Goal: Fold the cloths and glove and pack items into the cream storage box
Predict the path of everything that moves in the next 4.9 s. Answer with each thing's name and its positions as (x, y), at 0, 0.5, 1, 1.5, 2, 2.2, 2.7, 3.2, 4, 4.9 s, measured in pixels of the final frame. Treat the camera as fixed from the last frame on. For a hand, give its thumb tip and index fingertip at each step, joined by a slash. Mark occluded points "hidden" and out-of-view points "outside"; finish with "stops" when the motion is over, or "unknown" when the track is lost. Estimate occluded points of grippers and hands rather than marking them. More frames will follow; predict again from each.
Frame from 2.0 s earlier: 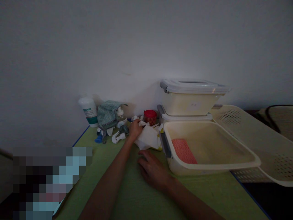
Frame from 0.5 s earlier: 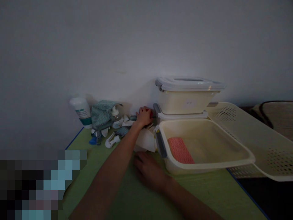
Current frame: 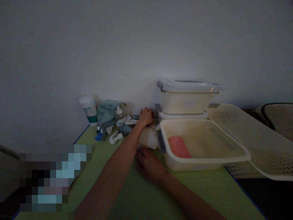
red roll with gold-printed wrapper: (149, 114) (148, 116) (147, 121) (133, 139) (136, 152) (138, 154) (136, 155) (136, 153) stops
left hand: (154, 120)/(152, 112) (152, 118)/(150, 110) (144, 117)/(143, 110) (118, 137)/(122, 134) (142, 162)/(129, 143) (141, 165)/(130, 145) (127, 151)/(133, 140) (143, 169)/(132, 142) (140, 163)/(133, 143) (138, 164)/(131, 144)
right hand: (139, 162)/(134, 157) (142, 157)/(136, 144) (141, 157)/(136, 142) (136, 160)/(137, 150) (137, 159)/(138, 143) (137, 164)/(137, 146) (139, 162)/(135, 146) (138, 163)/(135, 145) (138, 161)/(136, 145) (135, 171)/(135, 145)

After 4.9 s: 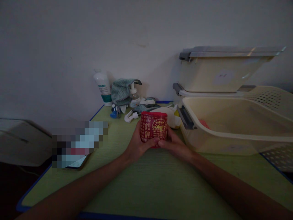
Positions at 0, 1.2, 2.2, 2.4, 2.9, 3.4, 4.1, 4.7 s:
red roll with gold-printed wrapper: (154, 128) (154, 129) (152, 122) (154, 122) (157, 123) (162, 125) (165, 128) (163, 126)
left hand: (160, 137)/(150, 120) (151, 128)/(152, 124) (145, 120)/(146, 119) (151, 125)/(148, 119) (157, 133)/(154, 120) (158, 135)/(158, 129) (164, 137)/(158, 137) (153, 133)/(162, 130)
right hand: (158, 142)/(154, 121) (148, 151)/(159, 113) (165, 123)/(162, 122) (169, 119)/(166, 120) (168, 124)/(170, 111) (176, 120)/(166, 111) (175, 114)/(159, 120) (174, 117)/(165, 114)

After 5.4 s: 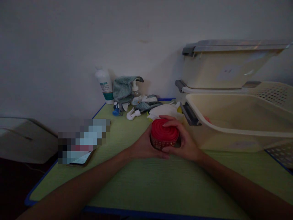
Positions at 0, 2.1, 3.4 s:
red roll with gold-printed wrapper: (164, 134) (163, 139) (162, 139)
right hand: (162, 148)/(164, 125) (161, 149)/(157, 132) (173, 119)/(162, 120)

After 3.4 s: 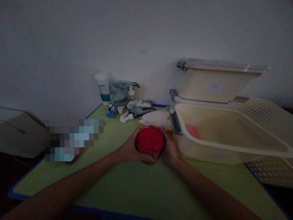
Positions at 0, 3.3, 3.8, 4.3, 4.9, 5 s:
red roll with gold-printed wrapper: (150, 145) (224, 133) stops
right hand: (160, 126)/(151, 127) (151, 133)/(149, 137) (146, 135)/(148, 138) (148, 136)/(150, 136) stops

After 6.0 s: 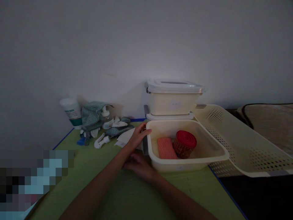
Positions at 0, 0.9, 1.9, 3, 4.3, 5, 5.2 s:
white box lid with grey handle: (174, 84) (174, 84) (176, 85) (186, 86) (184, 132) (182, 135) (182, 137)
left hand: (151, 130)/(151, 128) (152, 127)/(149, 121) (159, 89)/(150, 81) (163, 98)/(152, 79) (158, 157)/(149, 134) (156, 159)/(148, 138) (156, 161)/(150, 141)
right hand: (120, 166)/(119, 162) (131, 194)/(129, 195) (206, 90)/(203, 88) (238, 102)/(236, 92) (228, 156)/(232, 144) (226, 157)/(226, 146) (227, 158)/(226, 147)

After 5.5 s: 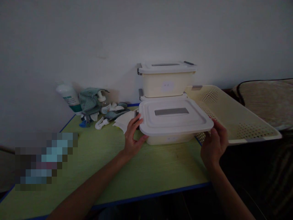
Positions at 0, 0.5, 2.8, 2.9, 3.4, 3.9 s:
left hand: (148, 135)/(143, 119) (145, 136)/(142, 121) (142, 128)/(136, 109) (142, 128)/(136, 108) (150, 126)/(144, 106) (147, 127)/(137, 108)
right hand: (211, 128)/(212, 120) (211, 131)/(213, 123) (207, 124)/(204, 114) stops

